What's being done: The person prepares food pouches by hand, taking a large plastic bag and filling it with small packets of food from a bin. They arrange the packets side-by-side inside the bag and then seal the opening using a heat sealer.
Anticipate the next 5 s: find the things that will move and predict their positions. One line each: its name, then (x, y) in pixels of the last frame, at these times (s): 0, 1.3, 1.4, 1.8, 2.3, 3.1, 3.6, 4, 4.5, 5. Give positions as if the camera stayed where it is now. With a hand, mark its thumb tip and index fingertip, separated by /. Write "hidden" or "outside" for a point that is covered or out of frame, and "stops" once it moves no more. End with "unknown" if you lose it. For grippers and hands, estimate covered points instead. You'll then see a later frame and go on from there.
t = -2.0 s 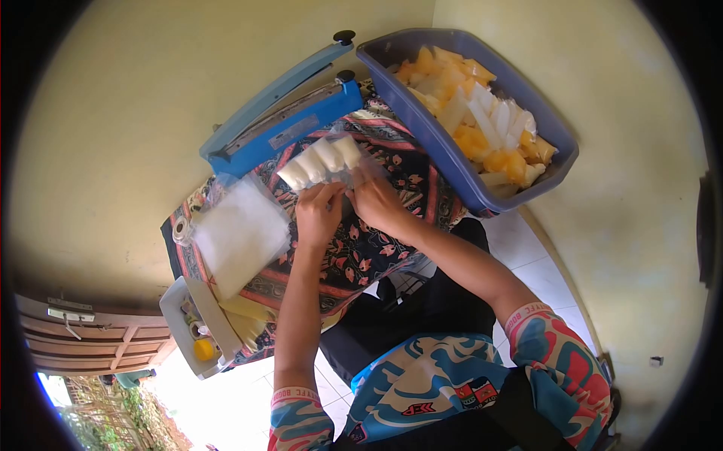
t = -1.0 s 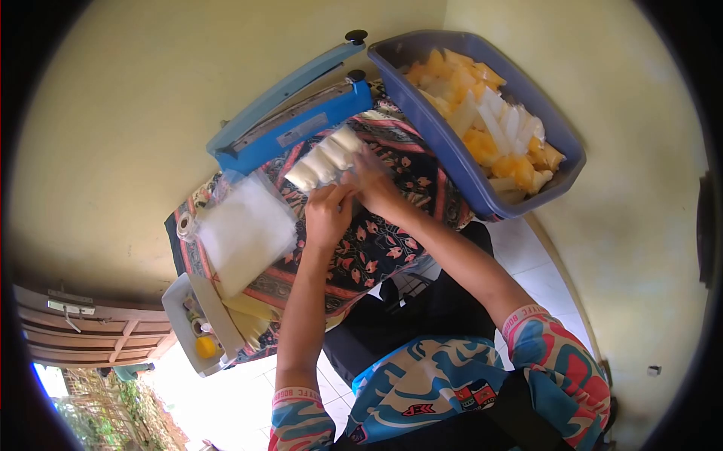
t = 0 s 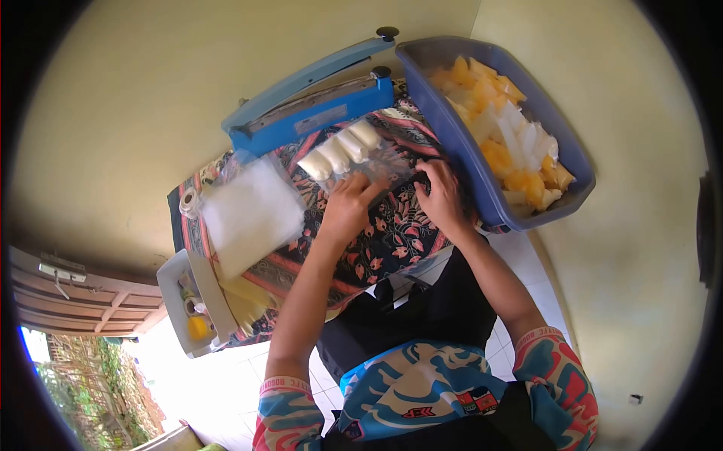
left hand: (366, 205)/(386, 182) (324, 176)/(302, 161) (323, 181)/(309, 164) (322, 176)/(307, 162) (330, 188)/(318, 165) (354, 201)/(372, 187) (353, 204)/(373, 193) (349, 205)/(366, 197) (321, 203)/(331, 183) (323, 198)/(333, 186)
right hand: (417, 185)/(415, 161) (377, 146)/(384, 135) (376, 149)/(382, 136) (389, 151)/(393, 145) (414, 177)/(414, 167) (418, 185)/(417, 172) (418, 185)/(417, 173) (422, 174)/(413, 161) (406, 161)/(387, 147) (397, 159)/(386, 153)

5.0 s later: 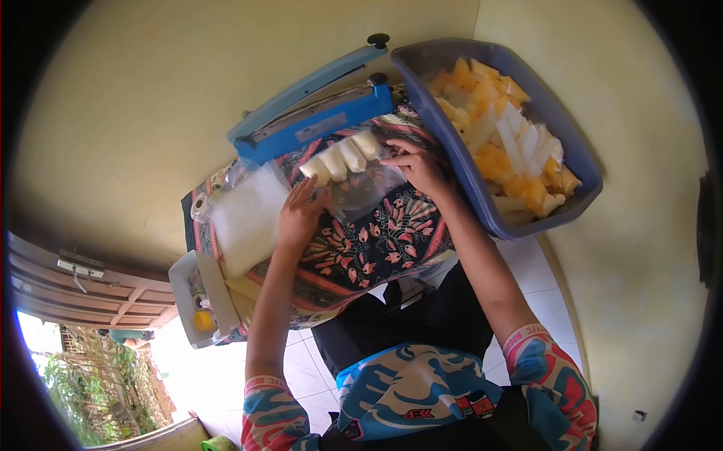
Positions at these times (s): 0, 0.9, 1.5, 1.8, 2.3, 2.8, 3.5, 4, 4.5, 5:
left hand: (320, 205)/(329, 192) (320, 202)/(319, 194) (322, 203)/(320, 196) (322, 202)/(320, 196) (326, 204)/(323, 199) (342, 232)/(334, 211) (349, 227)/(343, 220) (341, 227)/(349, 222) stops
right hand: (394, 166)/(382, 160) (388, 173)/(387, 168) (392, 173)/(389, 167) (391, 174)/(390, 167) (389, 176)/(388, 167) (401, 175)/(391, 172) (483, 239)/(476, 225) (551, 208)/(550, 197) (551, 213)/(539, 191) (556, 212)/(555, 195)

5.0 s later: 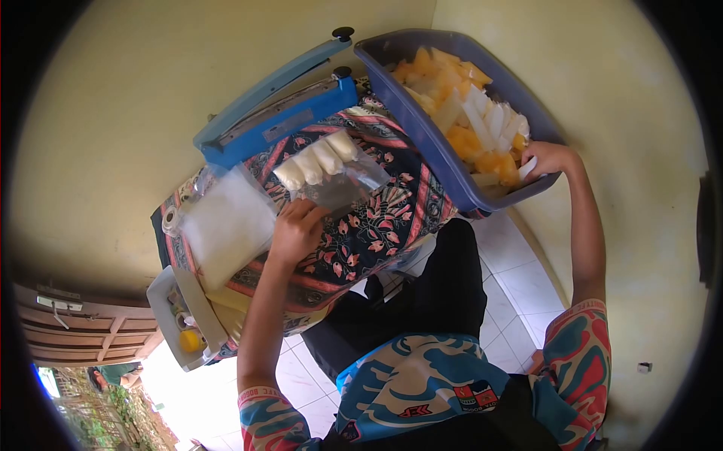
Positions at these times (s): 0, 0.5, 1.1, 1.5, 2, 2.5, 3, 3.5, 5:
small white food packet: (528, 168) (537, 123) (368, 217) (350, 223) (328, 207) (311, 200) (305, 198) stops
left hand: (315, 219)/(326, 211) (315, 215)/(323, 205) (314, 208)/(310, 207) (316, 206)/(309, 207) (316, 207)/(309, 208) (321, 213)/(314, 215) (323, 215)/(314, 219) stops
right hand: (530, 184)/(526, 168) (538, 138)/(544, 111) (367, 221)/(364, 195) (351, 223)/(340, 215) (327, 211)/(323, 199) (324, 225)/(321, 203) (326, 219)/(317, 201) (325, 216)/(314, 198) (513, 176)/(503, 167)

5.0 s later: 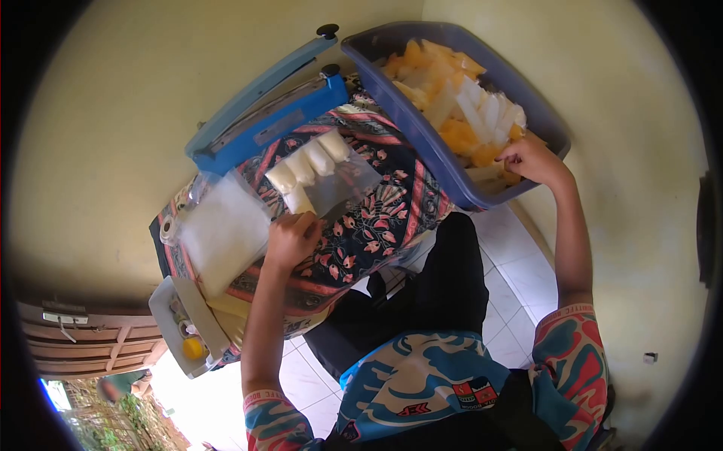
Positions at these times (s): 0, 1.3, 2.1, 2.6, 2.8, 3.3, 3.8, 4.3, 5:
small white food packet: hidden (545, 117) (348, 225) (322, 199) stops
left hand: (319, 223)/(311, 226) (320, 223)/(312, 227) (314, 217)/(306, 221) (312, 219)/(305, 222) (316, 217)/(312, 216) (317, 218)/(315, 214) (316, 218)/(317, 215) (320, 226)/(321, 223) (323, 220)/(331, 198)
right hand: (511, 169)/(500, 160) (561, 127)/(559, 115) (374, 230)/(360, 232) (337, 228)/(324, 212) (337, 222)/(327, 200) (335, 215)/(321, 187) (332, 215)/(329, 195) (333, 211)/(324, 194) (348, 238)/(343, 218)

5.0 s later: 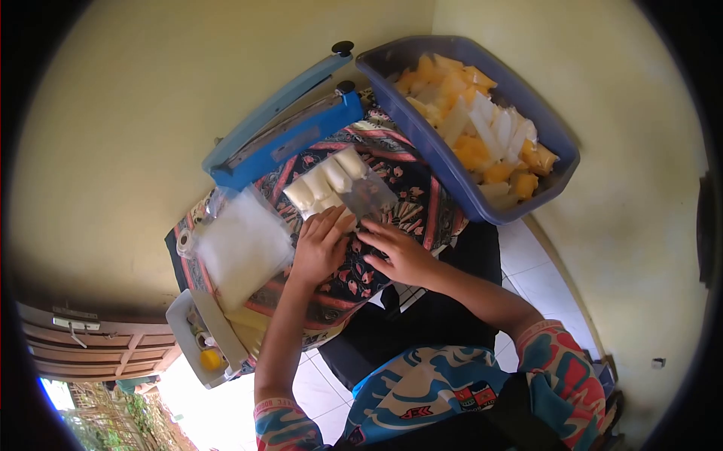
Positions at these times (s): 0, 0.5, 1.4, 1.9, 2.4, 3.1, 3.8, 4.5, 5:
small white food packet: hidden hidden hidden (503, 124) (425, 219) (360, 209) (357, 203) (354, 199) (353, 198)
left hand: (342, 238)/(351, 216) (340, 240)/(350, 230) (335, 239)/(340, 238) (335, 240)/(339, 240) (335, 239)/(339, 237) (332, 237)/(339, 231) (334, 237)/(342, 232) (335, 239)/(346, 220) (338, 243)/(349, 227)
right hand: (367, 255)/(362, 236) (499, 172)/(492, 164) (490, 164)/(489, 164) (519, 114)/(516, 115) (474, 218)/(443, 189) (370, 234)/(364, 231) (373, 220)/(364, 206) (370, 217)/(362, 196) (372, 217)/(356, 197)

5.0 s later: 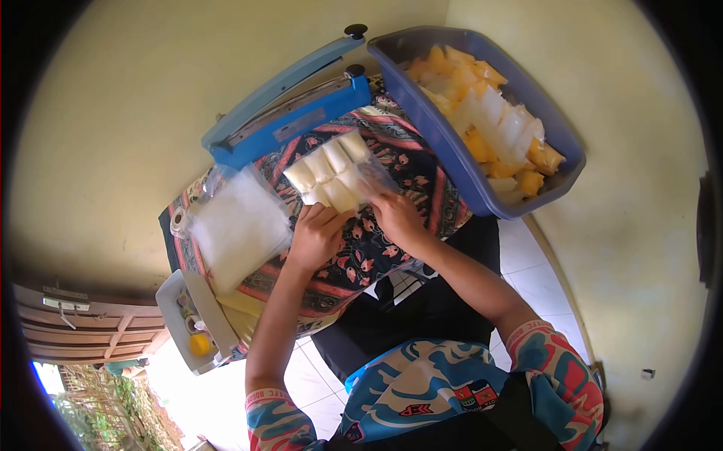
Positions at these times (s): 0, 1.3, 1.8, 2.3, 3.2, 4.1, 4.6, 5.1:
small white food packet: hidden hidden hidden hidden hidden (455, 72) (455, 67) (461, 56)
left hand: (338, 228)/(351, 212) (337, 227)/(351, 214) (338, 226)/(349, 216) (337, 227)/(348, 218) (338, 230)/(346, 227) stops
right hand: (374, 203)/(360, 181) (445, 298)/(417, 280) (454, 91)/(447, 83) (446, 102)/(442, 100) (440, 95)/(439, 91) (459, 79)/(448, 60) (458, 56)/(453, 55) (459, 50)/(449, 45)

